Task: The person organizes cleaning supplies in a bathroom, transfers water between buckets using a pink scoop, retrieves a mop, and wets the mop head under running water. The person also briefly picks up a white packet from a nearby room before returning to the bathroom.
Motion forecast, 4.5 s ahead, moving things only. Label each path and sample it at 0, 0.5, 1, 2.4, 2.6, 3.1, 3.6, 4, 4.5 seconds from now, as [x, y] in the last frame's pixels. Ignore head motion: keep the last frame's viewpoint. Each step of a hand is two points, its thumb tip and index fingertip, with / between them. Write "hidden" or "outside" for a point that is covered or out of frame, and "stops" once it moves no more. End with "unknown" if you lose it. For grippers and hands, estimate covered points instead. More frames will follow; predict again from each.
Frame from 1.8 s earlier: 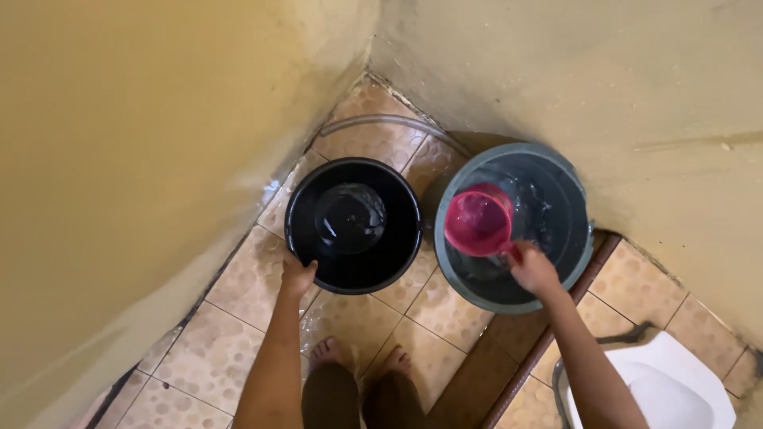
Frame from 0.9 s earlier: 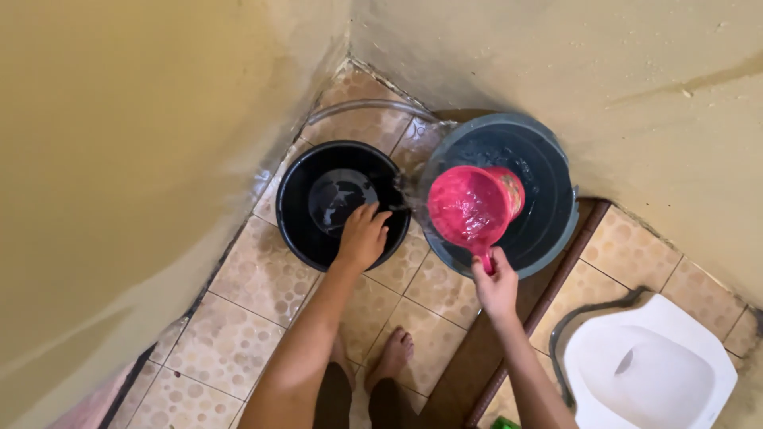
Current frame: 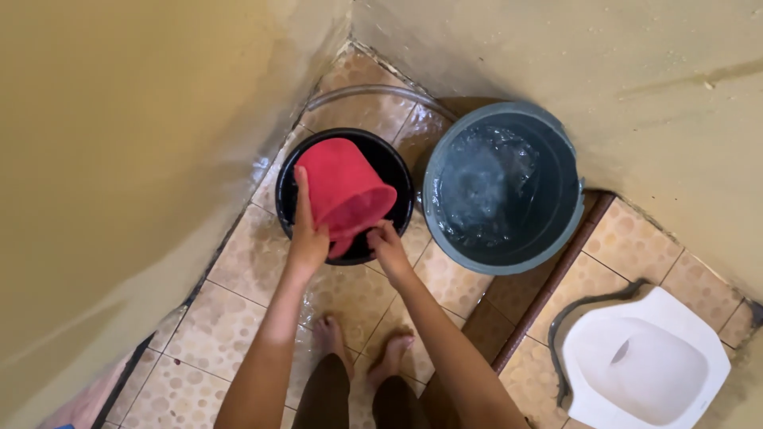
pink water scoop: [343, 188] [344, 177] [469, 149] [479, 165] [474, 173] [468, 170] [469, 174] [441, 170] [497, 166]
black plastic bucket: [379, 164] [379, 164] [348, 191] [343, 126] [350, 123] [352, 144] [348, 180] [342, 184] [350, 188]
left hand: [321, 223]/[301, 164] [303, 176]/[304, 151] [329, 233]/[293, 222] [337, 203]/[336, 211] [341, 202]/[339, 212] [298, 187]/[302, 177] [291, 202]/[291, 208] [297, 204]/[273, 214] [303, 208]/[282, 205]
right hand: [370, 234]/[369, 227] [343, 207]/[344, 186] [432, 218]/[444, 208] [461, 219]/[472, 205] [462, 217]/[467, 210] [483, 199]/[477, 212] [471, 234]/[477, 233] [432, 240]/[440, 241] [478, 215]/[484, 219]

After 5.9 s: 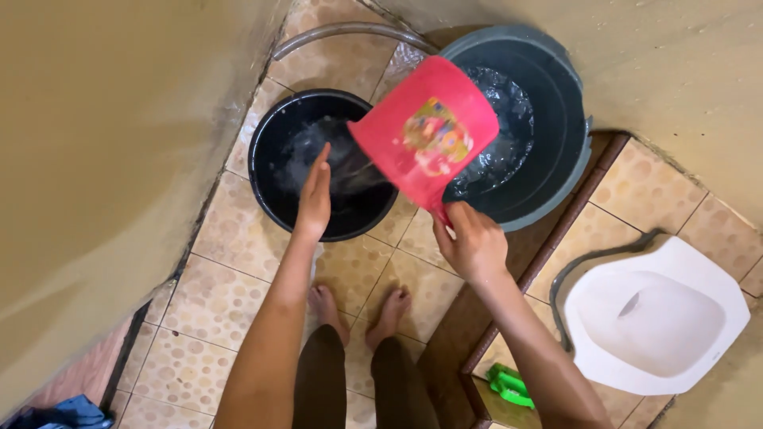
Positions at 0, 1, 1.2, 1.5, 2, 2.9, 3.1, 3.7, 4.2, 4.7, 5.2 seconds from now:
pink water scoop: [426, 131] [473, 133] [467, 143] [447, 138] [422, 146] [463, 137] [458, 150] [459, 132] [510, 127] [476, 169] [494, 135]
left hand: [324, 163]/[328, 144] [304, 176]/[308, 156] [303, 175]/[307, 154] [305, 165]/[314, 145] [304, 166]/[315, 148] [288, 183]/[297, 163] [292, 180]/[302, 161] [306, 171]/[315, 152] [298, 178]/[307, 157] [278, 209]/[294, 178] [214, 332]/[244, 267]
right hand: [436, 216]/[449, 224] [482, 179]/[484, 194] [480, 204]/[485, 207] [443, 218]/[459, 222] [428, 216]/[438, 224] [475, 178]/[473, 192] [472, 204]/[478, 209] [454, 218]/[467, 227] [482, 208]/[496, 204] [481, 204]/[473, 176] [553, 299]/[505, 238]

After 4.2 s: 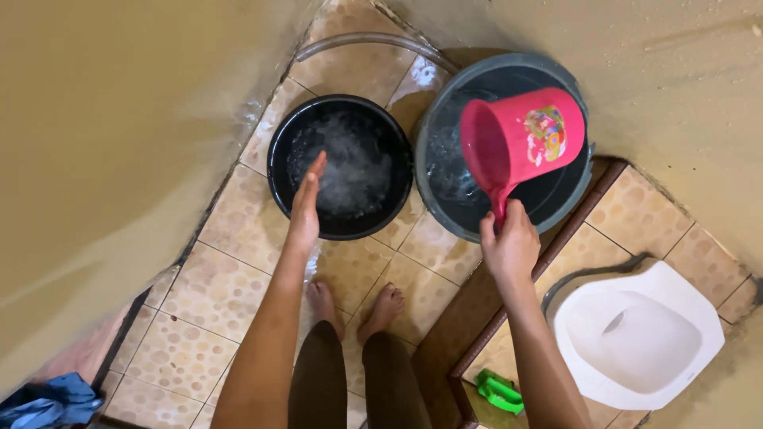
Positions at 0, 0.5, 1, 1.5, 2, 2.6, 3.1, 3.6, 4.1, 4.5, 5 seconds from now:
pink water scoop: [520, 139] [482, 174] [483, 118] stops
left hand: [312, 171]/[322, 151] [293, 200]/[310, 171] [234, 315]/[266, 254] outside unknown
right hand: [489, 216]/[503, 213] [492, 211]/[486, 183] [564, 307]/[521, 245] outside unknown

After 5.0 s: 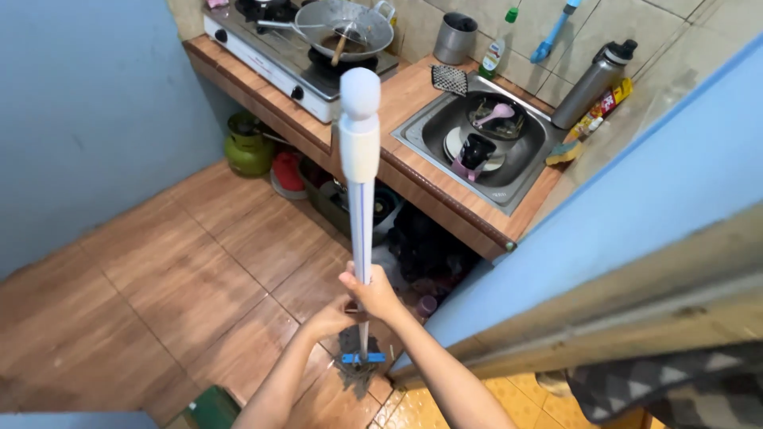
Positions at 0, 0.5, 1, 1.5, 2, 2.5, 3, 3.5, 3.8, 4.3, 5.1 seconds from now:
pink water scoop: [592, 337] [592, 337] [592, 337] [592, 337] [592, 337] [592, 337] [592, 337] [592, 337] [592, 337] [561, 347] [572, 342]
blue-handled string mop: [362, 256] [444, 395] outside outside outside outside [682, 291] [678, 285] [656, 303] [585, 323] [566, 330]
green faucet handle: outside outside outside outside outside outside outside [754, 275] [730, 286] hidden hidden
left hand: [372, 320]/[373, 302] [401, 389]/[421, 384] outside outside outside [738, 383]/[752, 373] [673, 307]/[671, 310] [685, 295]/[681, 300] [674, 316]/[668, 320] [644, 318]/[638, 323] [625, 323]/[621, 328]
right hand: [337, 274]/[349, 285] [405, 421]/outside outside outside outside [735, 371]/[736, 356] [717, 294]/[735, 290] outside/[756, 282] [730, 300]/[723, 302] [567, 364]/[576, 366] [578, 359]/[580, 363]

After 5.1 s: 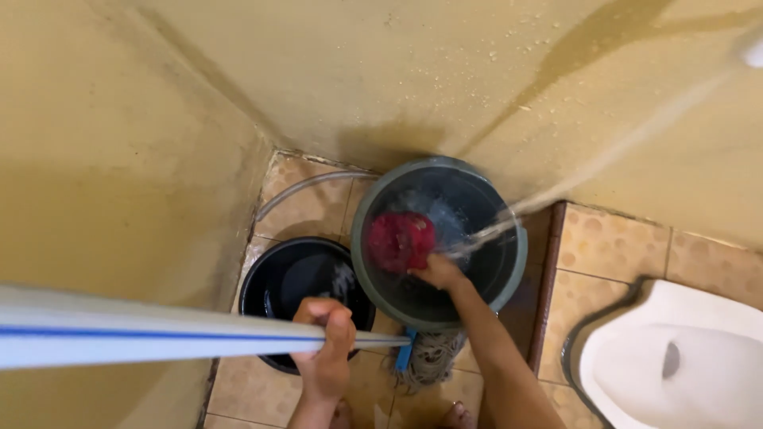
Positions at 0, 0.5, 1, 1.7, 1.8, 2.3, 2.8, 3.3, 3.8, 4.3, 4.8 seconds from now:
pink water scoop: [401, 242] [436, 274] [568, 408] [513, 404] [514, 399] [499, 382] [460, 239] [410, 242] [393, 226] [449, 379] outside
blue-handled string mop: [268, 337] [303, 380] outside outside outside outside outside [229, 371] [301, 307] [312, 347] [369, 358]
left hand: [339, 312]/[342, 320] [380, 354]/[377, 363] outside outside outside outside [312, 409]/[316, 409] [277, 352]/[275, 367] [349, 336]/[344, 350] [365, 376]/[355, 394] [401, 425]/outside
right hand: [408, 272]/[420, 268] [449, 327]/[455, 337] outside outside outside outside [459, 308]/[469, 297] [401, 257]/[407, 258] [423, 262]/[425, 286] outside outside

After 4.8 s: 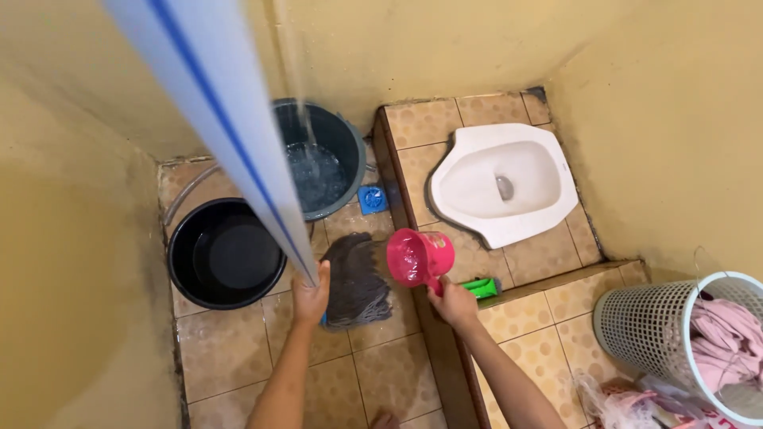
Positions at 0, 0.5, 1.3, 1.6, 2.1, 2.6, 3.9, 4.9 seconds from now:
pink water scoop: [420, 257] [427, 275] [407, 253] [420, 211] [435, 187] [339, 169] [273, 171] [362, 258]
blue-handled string mop: [286, 232] [281, 246] [263, 263] [255, 308] [292, 319] [221, 324] [213, 276] [234, 322]
left hand: [326, 266]/[325, 279] [328, 269]/[327, 284] [305, 263]/[300, 280] [287, 272]/[289, 293] [272, 351]/[267, 340] [256, 282]/[256, 298] [241, 244]/[239, 258] [272, 277]/[271, 297]
right hand: [428, 288]/[439, 282] [437, 312]/[447, 304] [428, 297]/[429, 291] [428, 264]/[438, 262] [439, 236]/[449, 239] [352, 210]/[361, 204] [305, 185]/[317, 192] [369, 288]/[382, 287]

